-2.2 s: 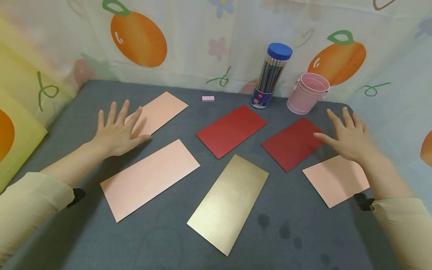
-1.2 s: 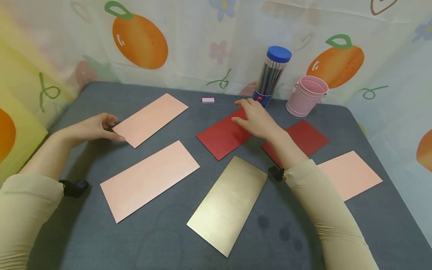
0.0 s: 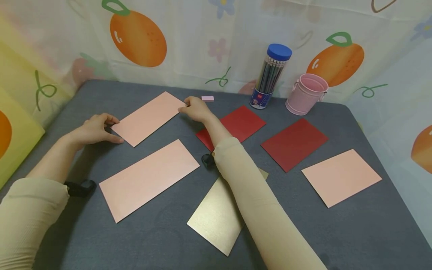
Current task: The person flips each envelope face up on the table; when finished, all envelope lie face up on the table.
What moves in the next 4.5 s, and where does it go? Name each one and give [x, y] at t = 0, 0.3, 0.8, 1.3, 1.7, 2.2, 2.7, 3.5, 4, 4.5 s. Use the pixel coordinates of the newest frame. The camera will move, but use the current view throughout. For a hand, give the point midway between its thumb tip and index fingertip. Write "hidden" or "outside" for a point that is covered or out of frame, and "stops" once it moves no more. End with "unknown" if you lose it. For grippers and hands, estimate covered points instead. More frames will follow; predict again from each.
long pink envelope: [150, 118] [150, 118] [151, 119] [155, 117] [156, 103] [156, 96] [152, 88] [150, 100] [149, 106] [153, 103]
left hand: [118, 130] [118, 130] [118, 130] [118, 126] [120, 112] [117, 110] [114, 102] [114, 103] [115, 107] [113, 106]
right hand: [180, 110] [179, 108] [181, 106] [186, 107] [189, 101] [189, 97] stops

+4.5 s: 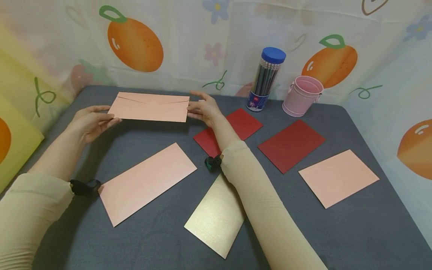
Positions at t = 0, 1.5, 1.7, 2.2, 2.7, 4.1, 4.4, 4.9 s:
long pink envelope: [150, 107] [151, 120] stops
left hand: [111, 111] [113, 127] [113, 127] [113, 125] [135, 128] [157, 163] [157, 161] [158, 156]
right hand: [185, 101] [182, 116] [182, 116] [182, 115] [184, 118] [185, 155] stops

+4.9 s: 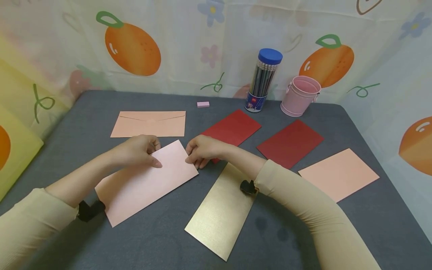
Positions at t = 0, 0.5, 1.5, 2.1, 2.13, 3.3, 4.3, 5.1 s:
long pink envelope: [148, 180] [159, 161] [177, 126] [173, 120] [173, 120] [171, 136] [140, 154] [142, 160]
left hand: [157, 159] [146, 148] [129, 127] [125, 117] [126, 118] [133, 129] [108, 140] [114, 145]
right hand: [184, 160] [197, 145] [214, 124] [213, 116] [213, 116] [205, 120] [174, 138] [178, 148]

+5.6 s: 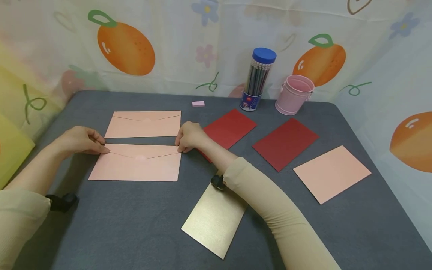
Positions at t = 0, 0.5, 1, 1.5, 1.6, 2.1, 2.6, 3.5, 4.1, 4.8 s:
left hand: [105, 148] [104, 149] [122, 132] [167, 129] [173, 130] [186, 136] [189, 141] [191, 141] [191, 141] [190, 135]
right hand: [175, 149] [174, 148] [183, 135] [216, 116] [222, 114] [241, 114] [245, 118] [244, 122] stops

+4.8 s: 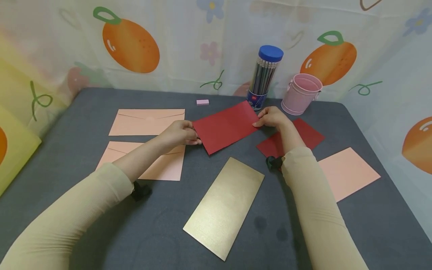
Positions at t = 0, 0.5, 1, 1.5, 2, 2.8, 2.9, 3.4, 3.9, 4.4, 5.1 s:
long red envelope: [227, 127] [226, 118] [227, 110] [228, 110] [225, 115] [225, 122] stops
left hand: [194, 134] [190, 125] [186, 116] [186, 115] [188, 117] [190, 126] [190, 126] [190, 127] [190, 128] [191, 128] [196, 128]
right hand: [252, 121] [252, 116] [255, 112] [256, 110] [251, 109] [253, 118] [253, 119] [252, 122] [251, 123] [252, 124] [252, 119]

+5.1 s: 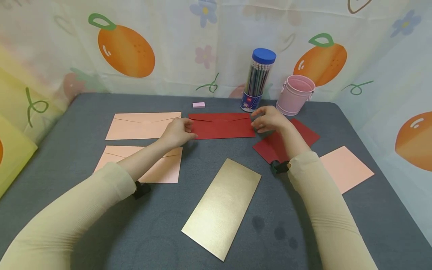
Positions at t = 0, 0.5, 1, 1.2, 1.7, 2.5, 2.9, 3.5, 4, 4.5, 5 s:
gold envelope: [222, 207] [222, 207] [222, 207] [222, 207] [222, 207] [223, 206] [223, 192] [234, 153] [234, 140] [233, 132] [234, 130]
left hand: [192, 130] [207, 156] [211, 178] [213, 180] [214, 184] [214, 185] [211, 177] [199, 151] [192, 140] [189, 132] [187, 133]
right hand: [247, 121] [242, 129] [241, 152] [242, 158] [244, 171] [244, 170] [247, 165] [264, 146] [266, 140] [267, 138] [265, 135]

